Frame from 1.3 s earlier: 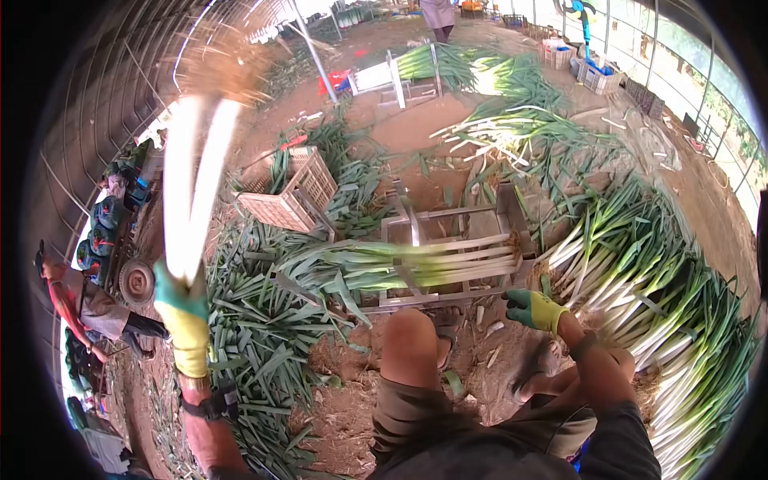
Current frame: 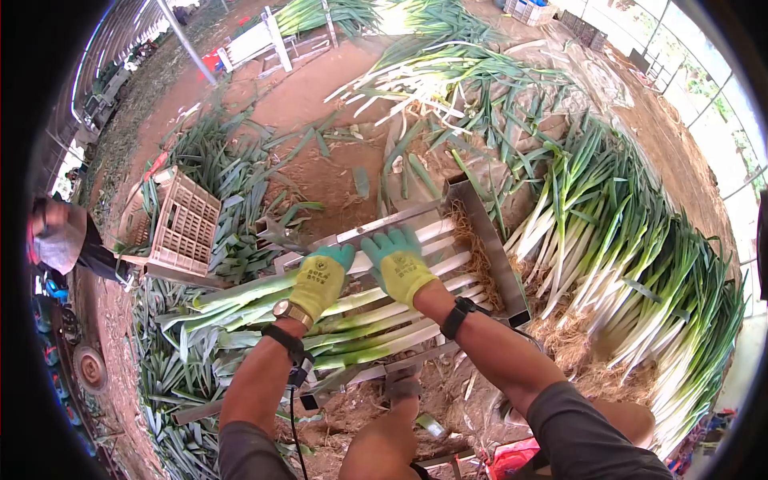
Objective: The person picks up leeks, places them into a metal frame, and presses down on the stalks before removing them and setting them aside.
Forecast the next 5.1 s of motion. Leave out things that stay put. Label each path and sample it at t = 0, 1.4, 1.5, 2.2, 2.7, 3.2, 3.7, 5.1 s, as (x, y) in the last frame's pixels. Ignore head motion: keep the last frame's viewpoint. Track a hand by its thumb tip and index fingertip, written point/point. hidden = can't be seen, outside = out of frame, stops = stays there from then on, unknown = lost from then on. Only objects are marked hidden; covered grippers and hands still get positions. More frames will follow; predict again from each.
left hand: (339, 270)/(346, 251) (330, 299)/(325, 282) (329, 301)/(323, 281) (401, 381)/(400, 347) (565, 457)/(580, 432) (545, 447)/(560, 420) (535, 449)/(552, 426) (569, 460)/(594, 430)
right hand: (376, 260)/(365, 242) (417, 315)/(410, 292) (502, 335)/(478, 306) (597, 419)/(592, 405) (593, 308)/(603, 310) (584, 293)/(586, 291) (580, 300)/(596, 297) unknown

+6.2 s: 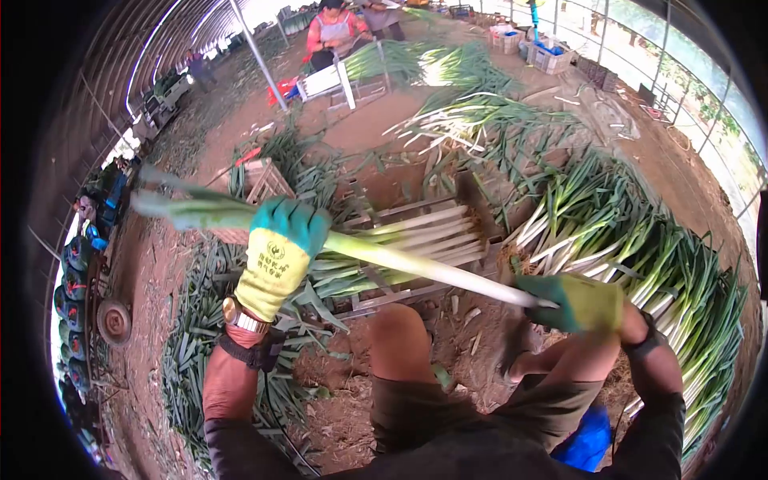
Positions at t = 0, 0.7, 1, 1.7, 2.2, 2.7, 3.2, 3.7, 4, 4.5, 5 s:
long leek with green leaves: (360, 250) (352, 212) (361, 219) (374, 222) (381, 231) (370, 238) (382, 241) (392, 237) stops
left hand: (313, 231)/(316, 222) (333, 224)/(338, 209) (349, 239)/(352, 232) (348, 246)/(347, 246) (358, 236)/(363, 229) (362, 232)/(359, 230) (362, 219)/(358, 214) (370, 246)/(362, 233) stops
right hand: (537, 316)/(516, 288) (377, 207)/(368, 195) (392, 208)/(385, 198) (395, 208)/(388, 200) (397, 217)/(391, 210) (401, 222)/(399, 218) (403, 226)/(402, 222) (405, 223)/(403, 211) (442, 200)/(433, 195) (614, 257)/(613, 261) (598, 288)/(608, 287)

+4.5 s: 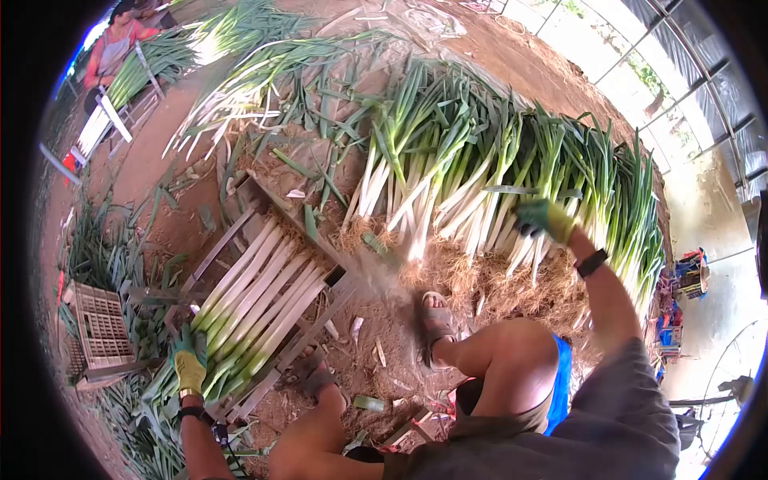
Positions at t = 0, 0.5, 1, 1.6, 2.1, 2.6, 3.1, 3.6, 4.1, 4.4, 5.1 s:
slender leek with green leaves: hidden hidden hidden hidden (478, 196) (472, 177) (497, 167) (469, 93) hidden (151, 359) (195, 308)
right hand: (516, 209)/(511, 209) (486, 223)/(496, 216) (459, 189)/(462, 191) (461, 201)/(465, 198) (429, 193)/(442, 184) (442, 188)/(441, 188) (492, 177)/(491, 181) (455, 33)/(430, 38) (75, 317)/(55, 285) (168, 366)/(145, 345) (209, 288)/(205, 282)

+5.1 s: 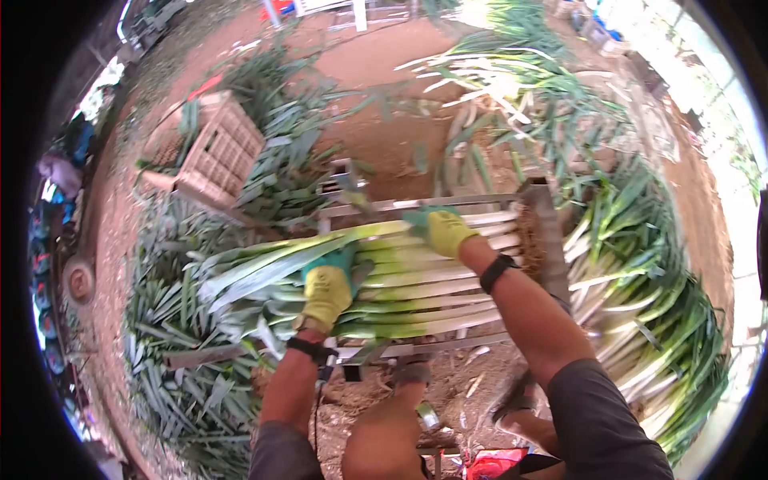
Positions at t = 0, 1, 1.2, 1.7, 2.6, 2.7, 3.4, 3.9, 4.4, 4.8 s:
slender leek with green leaves: (370, 230) (389, 237) (391, 236) (400, 234) stops
thick leek with bushy roots: hidden hidden hidden hidden (656, 318) (656, 318) (656, 318) (659, 323) (695, 352) (737, 329)
left hand: (370, 267)/(356, 248) (381, 254)/(372, 231) (380, 253)/(372, 231) (384, 253)/(379, 229) (377, 251)/(373, 228) (384, 251)/(381, 226) (386, 253)/(381, 228) (387, 252)/(378, 228) (380, 255)/(372, 234) (382, 258)/(376, 237)
right hand: (417, 232)/(412, 222) (427, 236)/(432, 233) (464, 230)/(479, 230) (465, 236)/(471, 233) (626, 346)/(629, 342) (638, 335)/(646, 324) (635, 319)/(638, 328) (635, 325)/(632, 329) (694, 374)/(691, 368) (720, 378)/(715, 336)

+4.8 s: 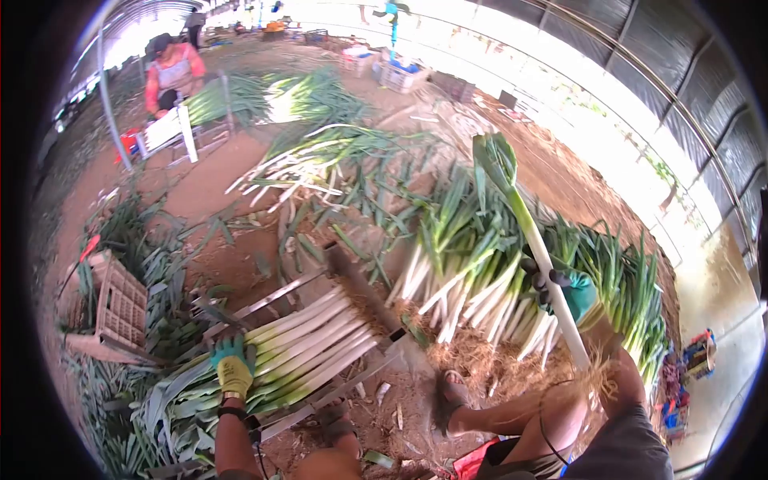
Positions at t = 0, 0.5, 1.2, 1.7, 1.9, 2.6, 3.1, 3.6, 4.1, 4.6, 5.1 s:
thick leek with bushy roots: (530, 234) (202, 315) (241, 357) (250, 338) (255, 324) (242, 331) (240, 331) (243, 333) (250, 331) (248, 332) (258, 330)
left hand: (252, 347)/(241, 334) (248, 347)/(237, 335) (250, 351)/(237, 336) (250, 346)/(238, 335) (251, 347)/(240, 341) (216, 346)/(209, 343) (204, 338)/(200, 334) (110, 397)/(104, 376) (208, 333)/(205, 333) (217, 332)/(213, 327) (240, 331)/(231, 325)
right hand: (558, 275)/(530, 254) (299, 386)/(276, 351) (273, 343)/(263, 335) (266, 333)/(260, 320) (270, 317)/(267, 308) (278, 318)/(276, 311) (279, 319)/(272, 311) (278, 320)/(269, 310) (271, 326)/(270, 311) stops

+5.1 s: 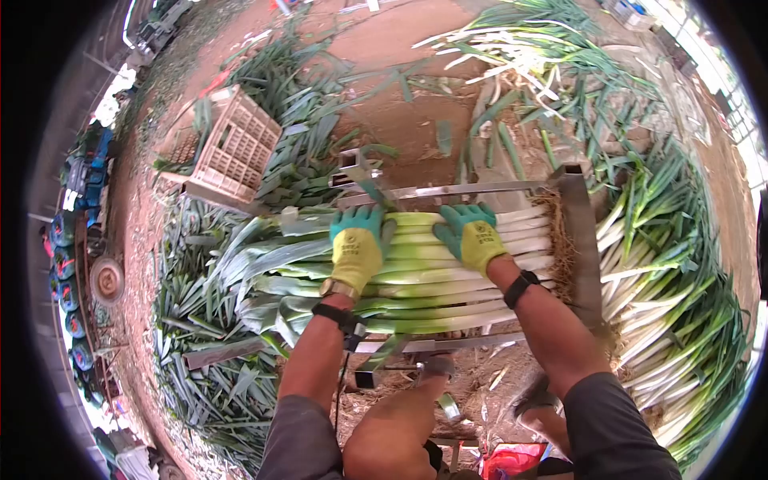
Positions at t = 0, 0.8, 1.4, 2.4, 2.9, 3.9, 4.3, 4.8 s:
right hand: (439, 228)/(444, 211) (464, 231)/(489, 227) (521, 303)/(518, 280) (646, 310)/(646, 303) (624, 292)/(633, 298) (641, 327)/(642, 330) (632, 305)/(648, 296) (645, 293)/(644, 297)

